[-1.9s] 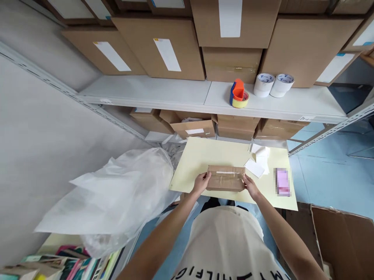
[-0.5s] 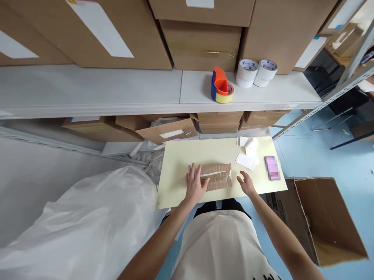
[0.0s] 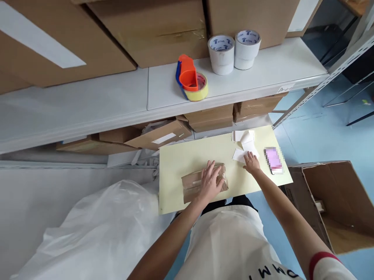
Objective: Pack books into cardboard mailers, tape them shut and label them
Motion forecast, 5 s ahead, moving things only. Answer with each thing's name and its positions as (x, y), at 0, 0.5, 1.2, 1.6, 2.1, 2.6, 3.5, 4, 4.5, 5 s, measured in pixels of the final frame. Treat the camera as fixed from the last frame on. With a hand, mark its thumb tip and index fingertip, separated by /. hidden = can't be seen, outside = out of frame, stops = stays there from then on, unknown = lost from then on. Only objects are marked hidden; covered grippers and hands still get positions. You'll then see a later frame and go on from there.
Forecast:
white adhesive label: hidden hidden hidden hidden (238, 157) (225, 148) (220, 199) (200, 221) (192, 199) (203, 200)
left hand: (223, 178)/(222, 168) (232, 163)/(231, 157) (233, 151)/(232, 154) (242, 156)/(244, 156) (241, 150)/(241, 156) (225, 137)/(226, 141) (204, 217)/(207, 205) (186, 235)/(194, 223) (202, 210)/(205, 209) (194, 201)/(193, 207)
right hand: (243, 166)/(243, 157) (247, 162)/(244, 158) (248, 154)/(244, 156) (244, 157)/(241, 160) (248, 153)/(247, 158) (254, 157)/(252, 149) (208, 216)/(206, 210) (197, 226)/(195, 221) (202, 213)/(203, 210) (208, 196)/(214, 197)

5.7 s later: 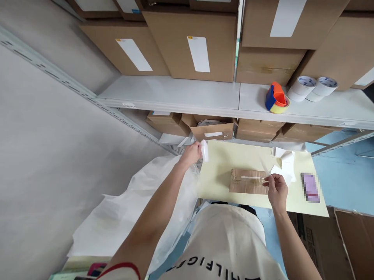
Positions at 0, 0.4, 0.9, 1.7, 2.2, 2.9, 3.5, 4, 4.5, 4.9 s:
taped brown cardboard mailer: (249, 181) (249, 181) (249, 181) (249, 181) (251, 181) (250, 179) (250, 181) (295, 209) outside outside
white adhesive label: (264, 169) (255, 164) (241, 177) (252, 185) (251, 182) (250, 181) (250, 182) (293, 209) outside outside
left hand: (200, 146)/(202, 148) (207, 147)/(205, 138) (232, 176)/(234, 178) (240, 184)/(233, 173) (239, 180)/(231, 169) (245, 200)/(248, 183) (241, 183)/(231, 169) (283, 195)/(277, 184) outside outside/(372, 245)
right hand: (270, 174)/(270, 178) (263, 179)/(262, 182) (244, 181)/(244, 177) (264, 187)/(262, 187) (261, 182)/(259, 182) (253, 197)/(254, 180) (265, 181)/(272, 175) (322, 223)/(317, 216) outside outside

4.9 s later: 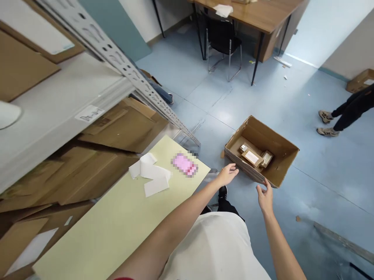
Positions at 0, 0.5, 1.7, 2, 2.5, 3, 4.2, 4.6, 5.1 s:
left hand: (238, 171)/(236, 165) (168, 234)/(168, 225) outside outside unknown
right hand: (258, 184)/(264, 178) (181, 224)/(186, 214) outside unknown

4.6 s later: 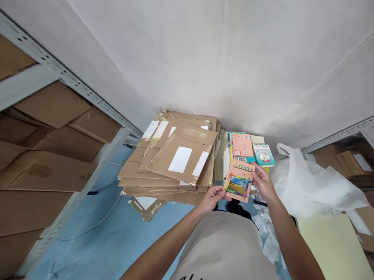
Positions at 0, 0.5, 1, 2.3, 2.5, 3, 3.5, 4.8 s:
small peach book with landscape cover: (239, 180) (267, 192) (354, 262) outside outside outside outside outside
left hand: (228, 192)/(233, 194) (255, 199)/(252, 200) (340, 258)/(327, 253) outside outside outside outside outside
right hand: (252, 170)/(250, 162) (284, 188)/(279, 180) outside/(371, 262) outside outside outside outside outside

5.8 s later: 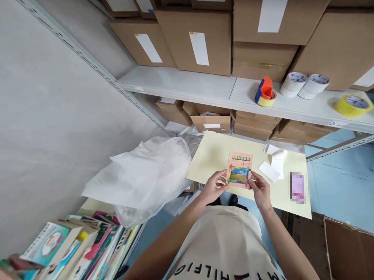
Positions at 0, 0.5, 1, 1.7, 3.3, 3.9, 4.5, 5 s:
small peach book with landscape cover: (239, 170) (217, 162) (207, 156) (209, 144) hidden (210, 143) stops
orange and blue tape dispenser: (265, 92) (265, 92) hidden hidden (263, 93) (262, 153) (254, 163) (254, 164)
left hand: (228, 186)/(228, 170) (210, 173)/(211, 164) unknown
right hand: (249, 179)/(248, 173) (223, 170)/(227, 167) (211, 161)/(214, 161) (211, 153)/(213, 149) (271, 94)/(269, 94) (274, 161)/(268, 160) (263, 169)/(259, 171) (261, 173)/(260, 172)

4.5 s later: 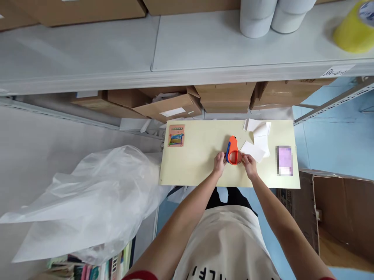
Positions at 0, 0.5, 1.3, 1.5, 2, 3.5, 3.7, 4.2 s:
white foam wrapping sheet: (88, 202) (88, 202) (88, 202) (85, 207) (55, 210) (172, 167) (190, 174) (201, 170)
left hand: (224, 150)/(225, 155) (223, 152)/(227, 155) (7, 258)/outside (9, 236)/outside outside (124, 181)/(123, 163) (166, 183)/(171, 169) (189, 176)/(188, 163)
right hand: (244, 154)/(242, 156) (244, 158)/(243, 156) (99, 203)/(96, 184) (7, 240)/outside outside (198, 176)/(204, 168) (214, 177)/(216, 172) (221, 180)/(220, 169)

